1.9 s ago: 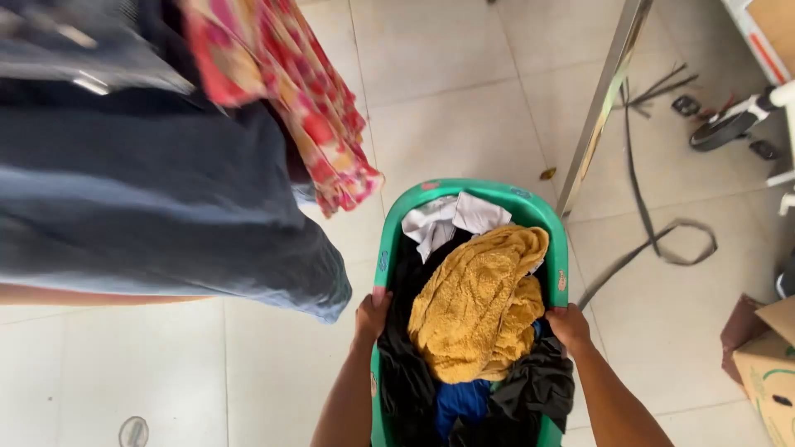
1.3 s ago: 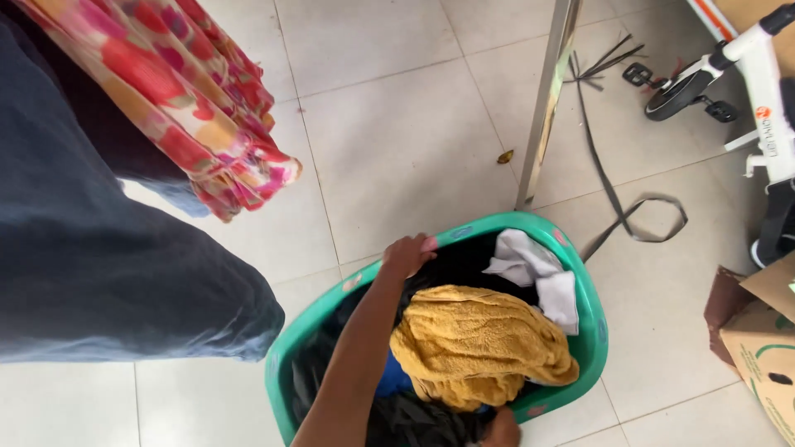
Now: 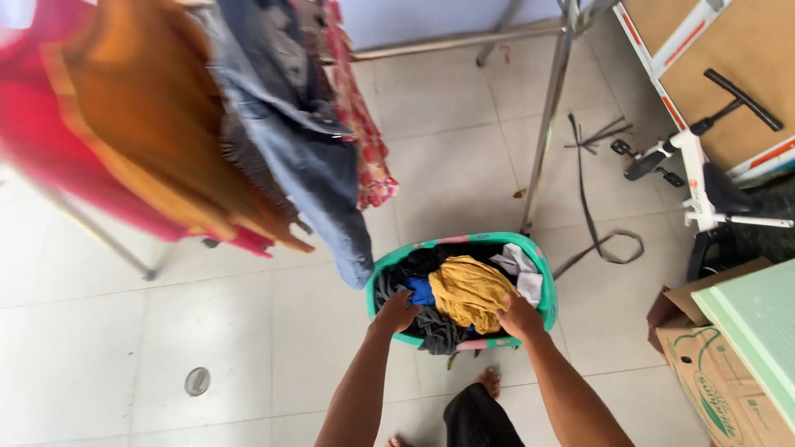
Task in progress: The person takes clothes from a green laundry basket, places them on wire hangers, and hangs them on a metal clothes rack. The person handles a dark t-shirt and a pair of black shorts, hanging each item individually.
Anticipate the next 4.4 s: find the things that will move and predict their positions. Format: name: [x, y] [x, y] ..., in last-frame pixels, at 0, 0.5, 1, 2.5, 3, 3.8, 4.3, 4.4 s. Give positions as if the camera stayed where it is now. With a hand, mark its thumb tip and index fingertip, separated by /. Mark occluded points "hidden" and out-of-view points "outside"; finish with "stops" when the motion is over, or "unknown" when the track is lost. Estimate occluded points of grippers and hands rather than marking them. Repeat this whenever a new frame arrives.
blue jeans on a hanger: [298, 130] [298, 130] [298, 130] [216, 129] [144, 103] [254, 108] stops
mustard sweater on a hanger: [161, 124] [161, 124] [161, 124] [134, 111] [114, 89] [132, 91] stops
pink floral garment on a hanger: [360, 124] [360, 124] [360, 124] [360, 124] [360, 124] [360, 124] [335, 74] [324, 75]
left hand: [420, 303]/[410, 289] [353, 375]/[356, 361] [330, 354]/[325, 380] [83, 54]/outside [54, 41]/outside [252, 108]/[260, 115] [227, 112]/[230, 114] [231, 101]/[236, 104]
right hand: [494, 308]/[504, 298] [458, 391]/[469, 374] [506, 375]/[507, 363] [156, 27]/outside [88, 30]/outside [313, 87]/[341, 77] [308, 98]/[313, 69] [299, 102]/[301, 68]

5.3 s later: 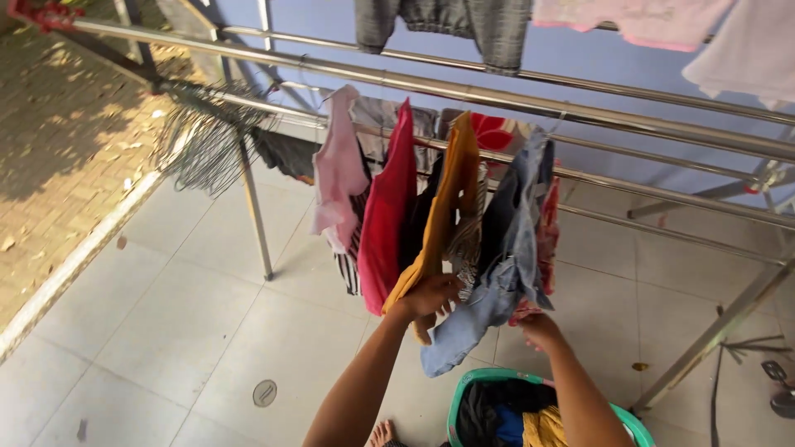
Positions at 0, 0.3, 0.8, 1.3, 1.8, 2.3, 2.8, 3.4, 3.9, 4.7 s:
metal clothes rack: [466, 149] [466, 149] [466, 149] [466, 149] [297, 98] [291, 105] [251, 142] [243, 171] [459, 152] [459, 152]
left hand: [458, 286]/[463, 289] [381, 333]/[380, 346] [212, 267]/[218, 268] [129, 138]/[130, 137] [128, 50]/[121, 50] [108, 53]/[95, 44] [28, 94]/[30, 90] outside [137, 243]/[137, 233] outside/[612, 432]
right hand: [516, 321]/[521, 323] [432, 390]/[439, 388] [263, 277]/[277, 272] [293, 132]/[308, 144] [326, 103]/[318, 121] [319, 114]/[318, 130] [294, 149]/[293, 165] [240, 174]/[262, 181] [178, 309]/[220, 280] outside

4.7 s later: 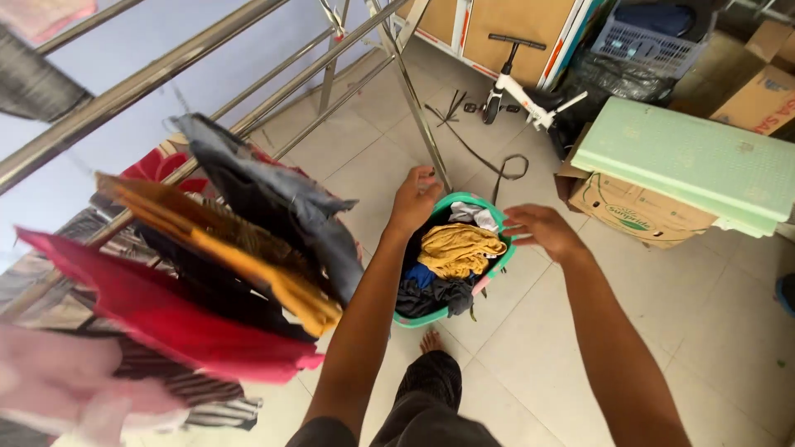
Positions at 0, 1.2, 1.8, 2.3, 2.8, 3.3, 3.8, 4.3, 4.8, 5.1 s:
metal clothes rack: [186, 161] [293, 74] [289, 86] [275, 99] [275, 102] [280, 107] [317, 117] [317, 146] [182, 200] [182, 200]
left hand: [441, 182]/[431, 170] [380, 66]/[348, 43] [382, 68]/[356, 38] [384, 69]/[355, 36] [388, 70]/[356, 39] [374, 74]/[361, 54] [412, 65]/[393, 75] [434, 73]/[408, 81] [464, 133]/[444, 138] [447, 185]/[430, 187]
right hand: [512, 215]/[506, 211] outside outside outside outside outside outside outside [525, 60]/[544, 69] [520, 151]/[498, 144]

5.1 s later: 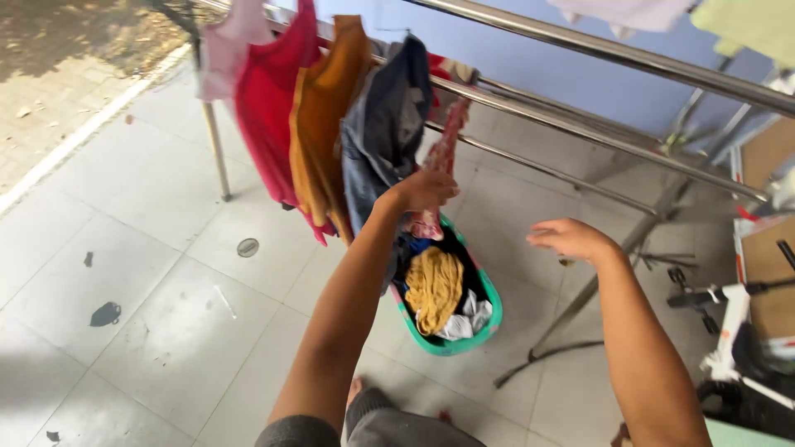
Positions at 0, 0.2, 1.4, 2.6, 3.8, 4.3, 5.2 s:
metal clothes rack: [416, 77] [416, 77] [416, 77] [206, 14] [404, 105] stops
left hand: [456, 192]/[455, 187] [362, 144]/[376, 146] [80, 3]/[82, 11] outside [184, 166]/[194, 168] [285, 259]/[300, 263] [372, 224]/[397, 225]
right hand: [524, 239]/[535, 231] [400, 210]/[402, 212] [216, 28]/[246, 54] [249, 42]/[250, 48] [218, 242]/[231, 252] [329, 300]/[338, 310] [729, 227]/[736, 231]

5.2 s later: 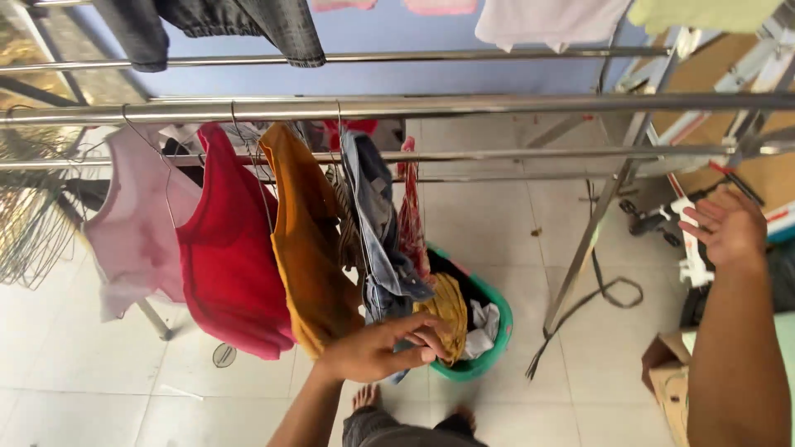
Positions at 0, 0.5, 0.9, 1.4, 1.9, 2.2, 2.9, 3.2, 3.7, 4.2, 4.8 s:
metal clothes rack: [342, 158] [335, 158] [332, 156] [327, 158] [288, 145] stops
thin wire hanger: hidden hidden hidden hidden hidden hidden hidden hidden hidden [30, 217] [15, 202]
left hand: [433, 354]/[451, 334] [436, 215]/[419, 205] [405, 153]/[382, 162] [407, 169]/[393, 169] [401, 363]/[403, 369] [274, 401]/[279, 404] [31, 363]/[52, 360] outside outside/[4, 225] [52, 230]/[62, 218] [28, 223]/[31, 220]
right hand: [718, 187]/[720, 186] [640, 139]/[638, 145] [644, 148]/[635, 149] [655, 160]/[639, 159] [481, 292]/[475, 294] [353, 372]/[359, 381] [86, 275]/[97, 278] [65, 214]/[86, 209] [53, 202]/[75, 195] [65, 204]/[67, 196] [88, 209]/[87, 200]

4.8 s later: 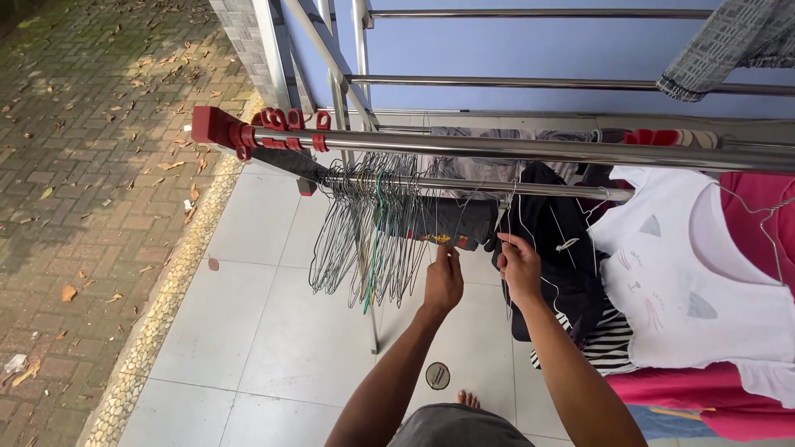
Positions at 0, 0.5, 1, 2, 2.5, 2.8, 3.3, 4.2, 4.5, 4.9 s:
thin wire hanger: [457, 236] [480, 257] [514, 253] [515, 243] stops
thin wire hanger: hidden hidden [415, 242] [443, 235] [451, 252] [447, 251] [447, 253] [441, 254] [439, 257] [443, 252]
left hand: [453, 257]/[455, 254] [487, 273]/[480, 270] [442, 258]/[417, 237] [460, 257]/[459, 256] [465, 259]/[451, 236] [437, 249]/[446, 225] [432, 234]/[438, 209] [418, 220]/[426, 203] [411, 216]/[420, 205] [416, 231]/[419, 219]
right hand: [504, 244]/[498, 234] [474, 246]/[486, 231] [512, 253]/[509, 237] [459, 239]/[450, 230] [466, 235]/[457, 226] [469, 236]/[458, 227] [470, 237]/[459, 227] [470, 243]/[461, 233] [476, 254]/[466, 243] [491, 278]/[479, 265]

